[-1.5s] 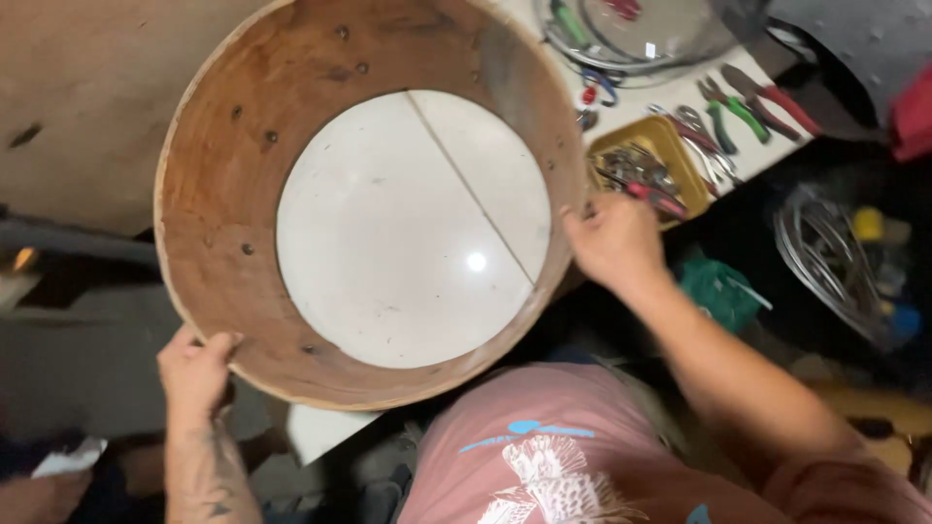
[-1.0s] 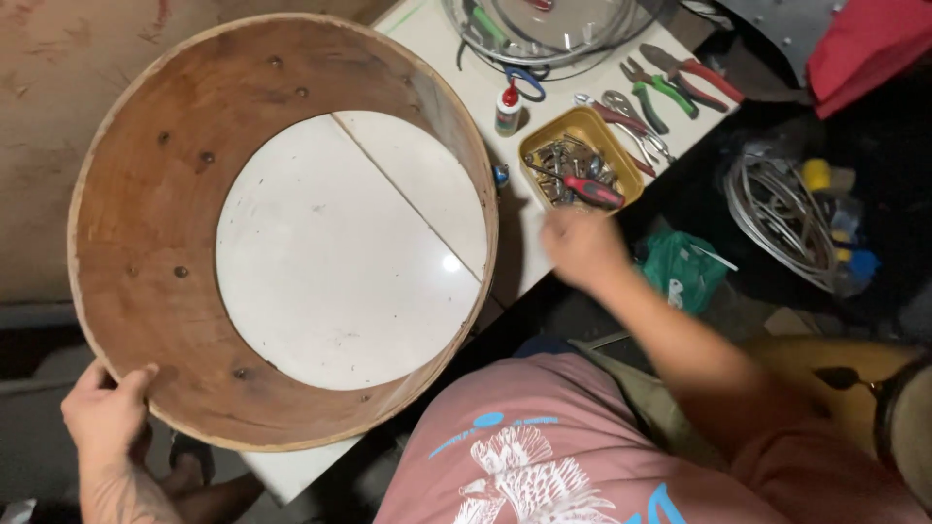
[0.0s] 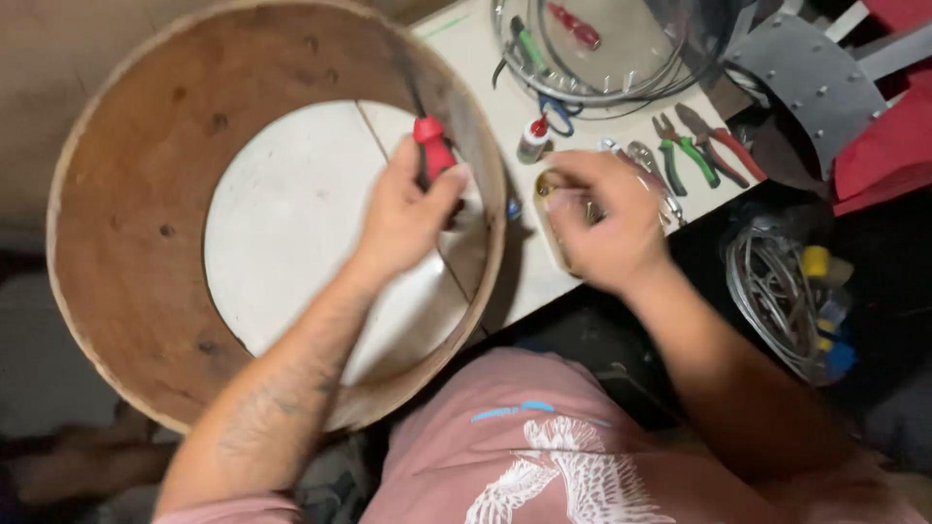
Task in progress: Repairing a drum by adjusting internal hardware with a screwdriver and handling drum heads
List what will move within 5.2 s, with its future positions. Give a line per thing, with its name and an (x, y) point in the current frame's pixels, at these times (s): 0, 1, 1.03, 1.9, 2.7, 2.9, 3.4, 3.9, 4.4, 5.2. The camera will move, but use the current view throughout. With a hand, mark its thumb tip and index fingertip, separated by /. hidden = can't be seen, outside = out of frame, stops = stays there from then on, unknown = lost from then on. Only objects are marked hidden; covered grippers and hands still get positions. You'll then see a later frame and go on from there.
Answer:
red and black screwdriver: (431, 138) (409, 225) (410, 224) (402, 219) (403, 217) (409, 220) stops
drum lug with blue backing: (513, 210) (524, 198) (525, 196) (520, 202) (522, 205) (523, 229) (524, 233) (515, 230) (517, 214) (518, 205)
left hand: (464, 173)/(455, 161) (391, 246)/(404, 222) (392, 246)/(404, 222) (388, 232)/(383, 214) (388, 238)/(387, 209) (380, 200)/(382, 211) (384, 204)/(383, 206) (383, 197)/(384, 215) stops
right hand: (540, 197)/(552, 165) (529, 195)/(522, 194) (529, 196)/(521, 195) (517, 187)/(512, 208) (517, 217)/(508, 197) (528, 235)/(516, 222) (526, 240)/(527, 219) (509, 208)/(512, 199) (502, 194)/(500, 196) (514, 212)/(508, 199)

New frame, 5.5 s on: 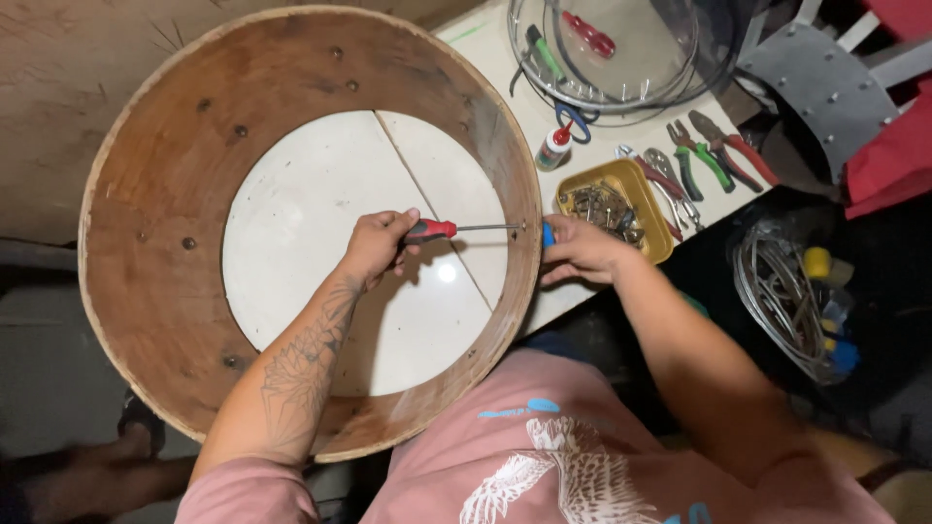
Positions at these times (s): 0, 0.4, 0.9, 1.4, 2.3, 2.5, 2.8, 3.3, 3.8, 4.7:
drum lug with blue backing: (548, 234) (548, 228) (548, 209) (548, 208) (548, 206) (549, 233) (549, 204) (548, 206) (550, 216) (550, 225)
left hand: (416, 208)/(417, 226) (416, 210)/(416, 227) (417, 210)/(418, 229) (416, 208)/(418, 230) (418, 210)/(419, 231) (417, 209)/(418, 230) (417, 210)/(419, 230) (418, 210)/(420, 230) (417, 220)/(417, 219) (403, 196)/(404, 202)
right hand: (539, 246)/(533, 217) (536, 236)/(528, 219) (538, 222)/(533, 211) (540, 220)/(535, 207) (535, 208)/(531, 205) (539, 230)/(530, 220) (545, 199)/(539, 208) (546, 201)/(540, 204) (540, 237)/(536, 205) (545, 241)/(548, 211)

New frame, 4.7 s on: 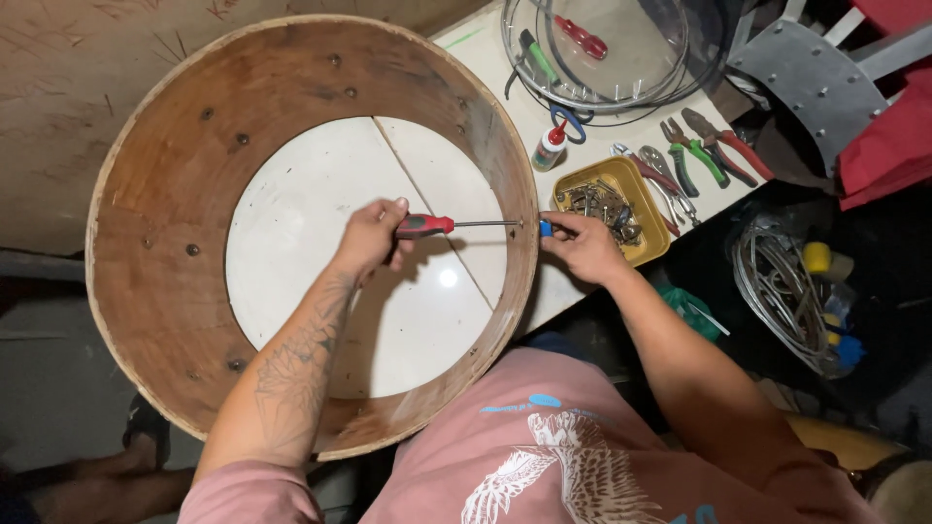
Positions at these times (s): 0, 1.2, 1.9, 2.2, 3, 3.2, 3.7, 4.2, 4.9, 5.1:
wooden drum shell: (313, 237) (313, 237) (313, 237) (313, 237) (313, 237) (313, 237) (313, 237) (313, 237) (366, 209) (345, 222)
red and black screwdriver: (440, 224) (440, 224) (440, 222) (429, 229) (491, 201) (497, 197) (502, 144) (312, 268) (341, 451) (260, 484)
drum lug with blue backing: (548, 229) (550, 229) (594, 225) (600, 196) stops
left hand: (403, 203)/(404, 209) (408, 215)/(405, 210) (411, 217)/(412, 213) (389, 197)/(396, 213) (513, 221)/(496, 216) (510, 225)/(495, 215) (523, 168)/(506, 147) (353, 278)/(326, 283) (364, 438)/(342, 457) (294, 465)/(290, 464)
right hand: (543, 245)/(545, 215) (540, 240)/(542, 213) (582, 241)/(595, 221) (562, 225)/(573, 211) (518, 255)/(552, 203) (520, 255)/(561, 203) (576, 221)/(562, 219) (628, 260)/(620, 257) (502, 124)/(505, 119) (504, 165)/(512, 158)

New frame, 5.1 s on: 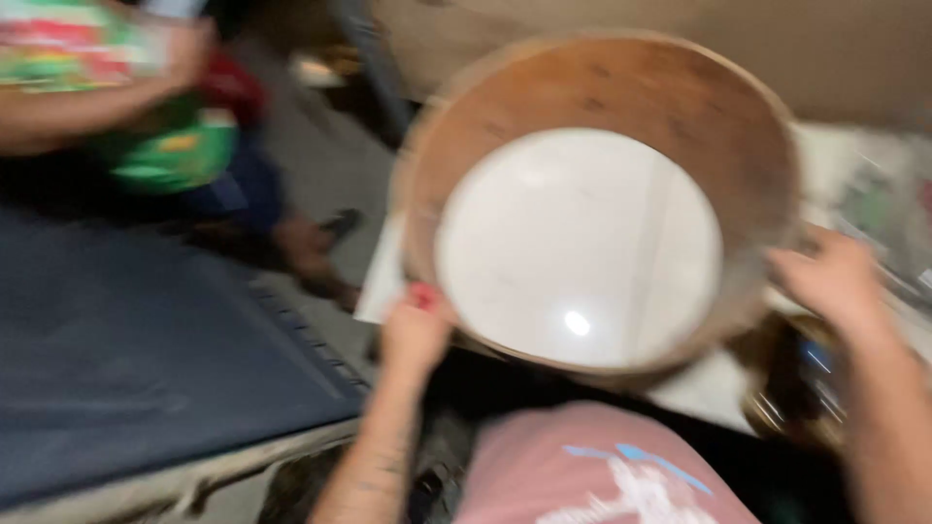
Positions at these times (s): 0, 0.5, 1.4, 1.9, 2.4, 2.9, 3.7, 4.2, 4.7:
wooden drum shell: (600, 201) (568, 190) stops
red and black screwdriver: (421, 295) (401, 203) (652, 264) (657, 263) (658, 261) (665, 248) (664, 251) stops
drum lug with blue backing: hidden (734, 324) (751, 337) (743, 336) (755, 318) (761, 322) (757, 322) (767, 313) (757, 321)
left hand: (446, 305)/(441, 303) (416, 226)/(407, 231) (630, 273)/(654, 260) (637, 272)/(661, 261) (644, 264)/(665, 256) (660, 248)/(673, 251) (652, 259)/(667, 241) (641, 255)/(645, 237) (641, 236)/(642, 230)
right hand: (768, 255)/(777, 258) (700, 320)/(724, 313) (747, 327)/(748, 313) (751, 325)/(742, 317) (765, 304)/(751, 316) (769, 305)/(749, 317) (737, 323)/(747, 309) (761, 307)/(744, 307) (769, 302)/(742, 300)

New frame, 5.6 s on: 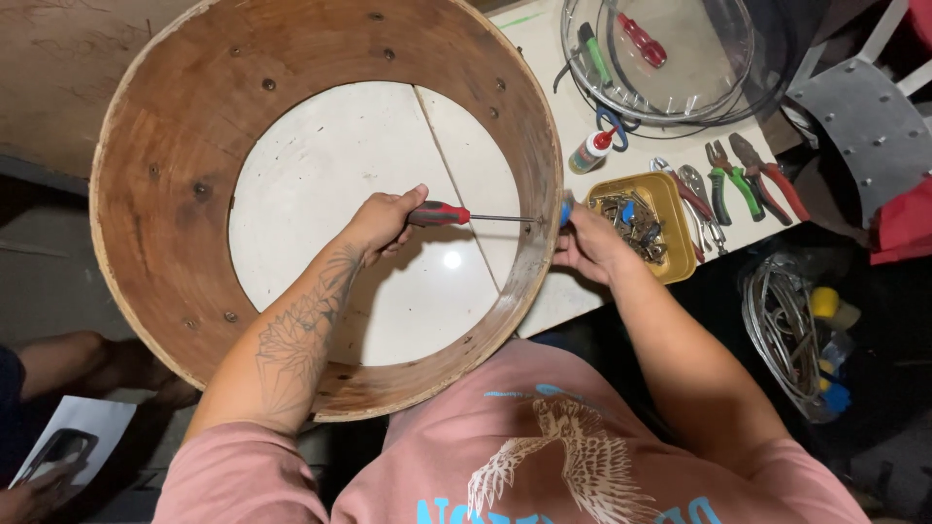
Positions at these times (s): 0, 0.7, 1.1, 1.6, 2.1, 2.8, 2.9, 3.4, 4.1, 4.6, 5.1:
red and black screwdriver: (457, 215) (460, 206) (463, 208) (459, 208) (458, 211) (457, 213) (458, 209) (458, 210) (458, 211) (448, 184) (509, 239)
drum lug with blue backing: (565, 213) (567, 205) (568, 222) (567, 208) (565, 211) (563, 229) (562, 232) (563, 223) (564, 227) (565, 224) (562, 240)
left hand: (424, 188)/(425, 215) (431, 192)/(426, 198) (433, 192)/(429, 190) (428, 187)/(422, 209) (428, 189)/(421, 213) (425, 187)/(418, 217) (426, 187)/(419, 217) (426, 188)/(421, 219) (429, 186)/(423, 220) (421, 158)/(416, 174) (537, 225)/(540, 210)
right hand: (556, 199)/(543, 201) (558, 199)/(552, 199) (569, 206)/(546, 227) (573, 181)/(561, 199) (566, 189)/(559, 201) (557, 212)/(556, 212) (550, 246)/(554, 230) (555, 241)/(547, 225) (557, 241)/(554, 219) (565, 212)/(561, 204) (557, 242)/(553, 223)

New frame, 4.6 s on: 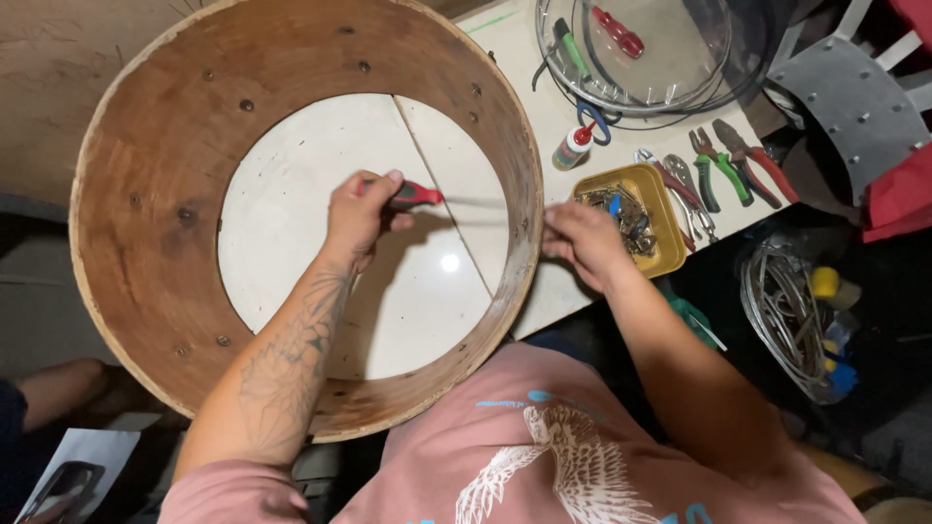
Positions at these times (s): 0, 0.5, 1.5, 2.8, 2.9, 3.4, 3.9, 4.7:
wooden drum shell: (307, 215) (307, 215) (307, 215) (327, 215) (339, 215) (316, 204) (310, 211) (310, 211)
red and black screwdriver: (428, 196) (494, 247) hidden (269, 460) (245, 457) (135, 383) (220, 272) (442, 220)
drum lug with blue backing: (550, 227) (548, 244) (592, 192) hidden hidden (619, 217) stops
left hand: (398, 173)/(395, 188) (522, 230)/(524, 215) (712, 279)/(679, 282) (299, 432)/(296, 459) (274, 431)/(266, 445) (170, 381)/(165, 377) (268, 257)/(248, 233) (413, 208)/(416, 202)
right hand: (549, 215)/(545, 208) (543, 246)/(539, 227) (608, 220)/(589, 200) (512, 112)/(513, 120) (533, 134)/(542, 142) (532, 231)/(551, 227) (571, 204)/(554, 211) (558, 236)/(555, 205)

